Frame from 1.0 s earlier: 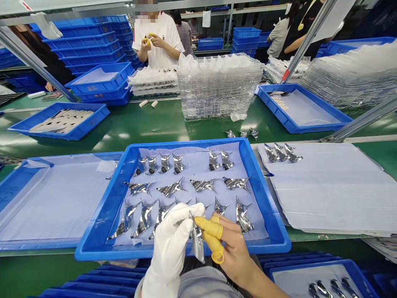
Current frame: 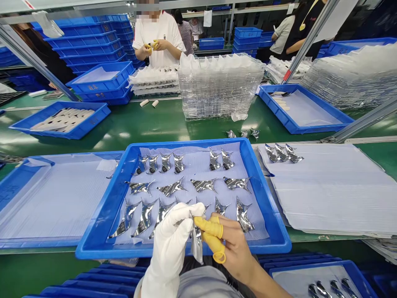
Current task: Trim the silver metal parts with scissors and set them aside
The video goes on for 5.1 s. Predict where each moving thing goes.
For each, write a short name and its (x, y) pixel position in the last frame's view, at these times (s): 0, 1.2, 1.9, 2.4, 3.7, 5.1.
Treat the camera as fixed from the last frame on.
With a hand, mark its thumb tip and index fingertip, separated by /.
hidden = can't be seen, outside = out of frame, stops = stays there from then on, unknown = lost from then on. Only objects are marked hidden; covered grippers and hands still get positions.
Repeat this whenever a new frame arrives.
shiny silver pointed metal part: (197, 241) (197, 239) (197, 239) (197, 239) (200, 229) (203, 232)
left hand: (192, 216)/(196, 209) (192, 218)/(195, 210) (192, 217)/(196, 209) (192, 218)/(196, 209) (191, 211)/(192, 203) (194, 200)/(191, 197)
right hand: (204, 232)/(193, 248) (199, 230)/(189, 242) (200, 231)/(189, 234) (201, 231)/(189, 237) (204, 236)/(199, 219) (215, 231)/(214, 237)

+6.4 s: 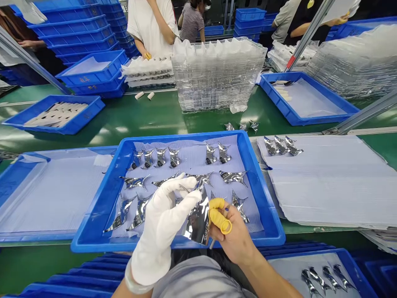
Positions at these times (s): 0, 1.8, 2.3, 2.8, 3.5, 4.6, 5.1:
shiny silver pointed metal part: (198, 217) (202, 224) (207, 227) (204, 224) (206, 230) hidden hidden
shiny silver pointed metal part: (210, 154) (210, 154) (210, 154) (210, 154) (210, 154) (210, 154) (217, 161)
slim metal trimming tool: (216, 233) (225, 242) hidden hidden (230, 234) (240, 217) (242, 212)
right hand: (212, 209)/(210, 218) (210, 227)/(213, 226) (209, 209)/(218, 220) (216, 224)/(214, 229) (217, 220)/(214, 230) (232, 189)/(225, 204) (236, 186)/(229, 192)

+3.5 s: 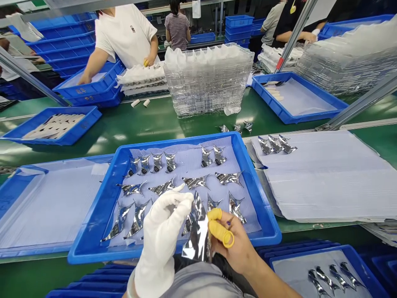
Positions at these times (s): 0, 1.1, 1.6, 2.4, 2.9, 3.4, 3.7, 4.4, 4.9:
shiny silver pointed metal part: (198, 232) hidden hidden (183, 160) stops
shiny silver pointed metal part: (206, 157) (206, 157) (210, 162) (204, 203) (205, 212) (204, 217) (197, 220) (191, 224) (189, 230)
slim metal trimming tool: (221, 234) (233, 216) (235, 212) (227, 235) (224, 227) (221, 220) (219, 216) (206, 225) hidden
left hand: (186, 200)/(186, 201) (202, 153)/(199, 149) (208, 153)/(207, 154) (198, 211)/(184, 183) (187, 218)/(192, 208) (186, 216)/(187, 203) (180, 214)/(184, 205) (176, 216)/(182, 208) (175, 220)/(182, 211)
right hand: (207, 221)/(207, 231) (223, 190)/(219, 205) (228, 186)/(222, 193) (213, 222)/(205, 232) (218, 223)/(200, 221) (210, 227)/(192, 223) (212, 218)/(204, 203) (209, 229)/(191, 219) (203, 234)/(183, 226)

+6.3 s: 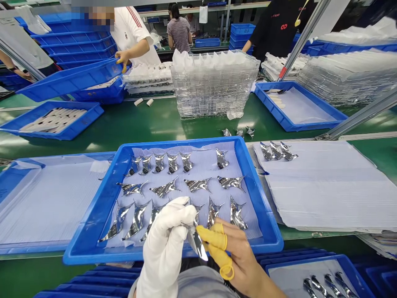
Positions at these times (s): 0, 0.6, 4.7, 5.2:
shiny silver pointed metal part: (197, 240) (198, 240) (153, 201) (147, 197)
left hand: (182, 226)/(189, 216) (182, 226)/(189, 217) (139, 186)/(149, 179) (135, 187)/(152, 175)

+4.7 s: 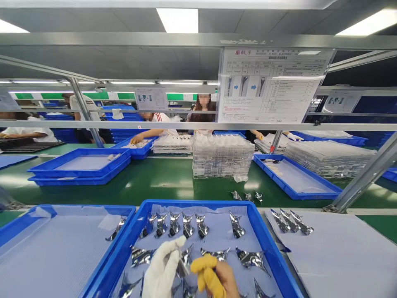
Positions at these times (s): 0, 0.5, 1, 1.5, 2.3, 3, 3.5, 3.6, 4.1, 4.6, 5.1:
shiny silver pointed metal part: (184, 264) (180, 257) (186, 268) (190, 267) (170, 239) (158, 227) (166, 240) (173, 250) (218, 296) (237, 295) outside
slim metal trimming tool: hidden (197, 282) (213, 279) (219, 278) (203, 231) (185, 219) (192, 234) (198, 237) outside hidden hidden
left hand: (177, 243)/(179, 237) (177, 242)/(182, 233) (179, 247)/(182, 240) (184, 248)/(187, 240) (165, 226)/(167, 219) (148, 216)/(152, 212) (159, 228)/(163, 222) (166, 237)/(168, 230) (205, 271)/(209, 265) (227, 271)/(228, 270) (239, 273)/(236, 272)

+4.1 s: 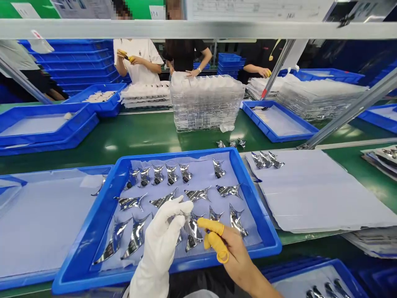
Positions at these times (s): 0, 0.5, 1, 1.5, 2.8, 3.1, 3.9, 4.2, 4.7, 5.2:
shiny silver pointed metal part: (193, 229) (211, 225) (216, 230) (211, 233) (214, 237) (213, 234) (209, 231) (213, 233) stops
left hand: (180, 214)/(186, 208) (202, 210)/(205, 208) (214, 211)/(212, 208) (208, 215)/(208, 211) (209, 216)/(213, 213) (210, 216)/(212, 212) (208, 213)/(206, 207) (207, 213)/(208, 209) stops
right hand: (208, 233)/(193, 224) (221, 233)/(207, 226) (224, 224)/(208, 213) (220, 224)/(205, 221) (222, 221)/(214, 226) (220, 222)/(213, 228) (222, 224)/(206, 213) (218, 223)/(204, 218) (224, 223)/(205, 219) (218, 226)/(207, 223)

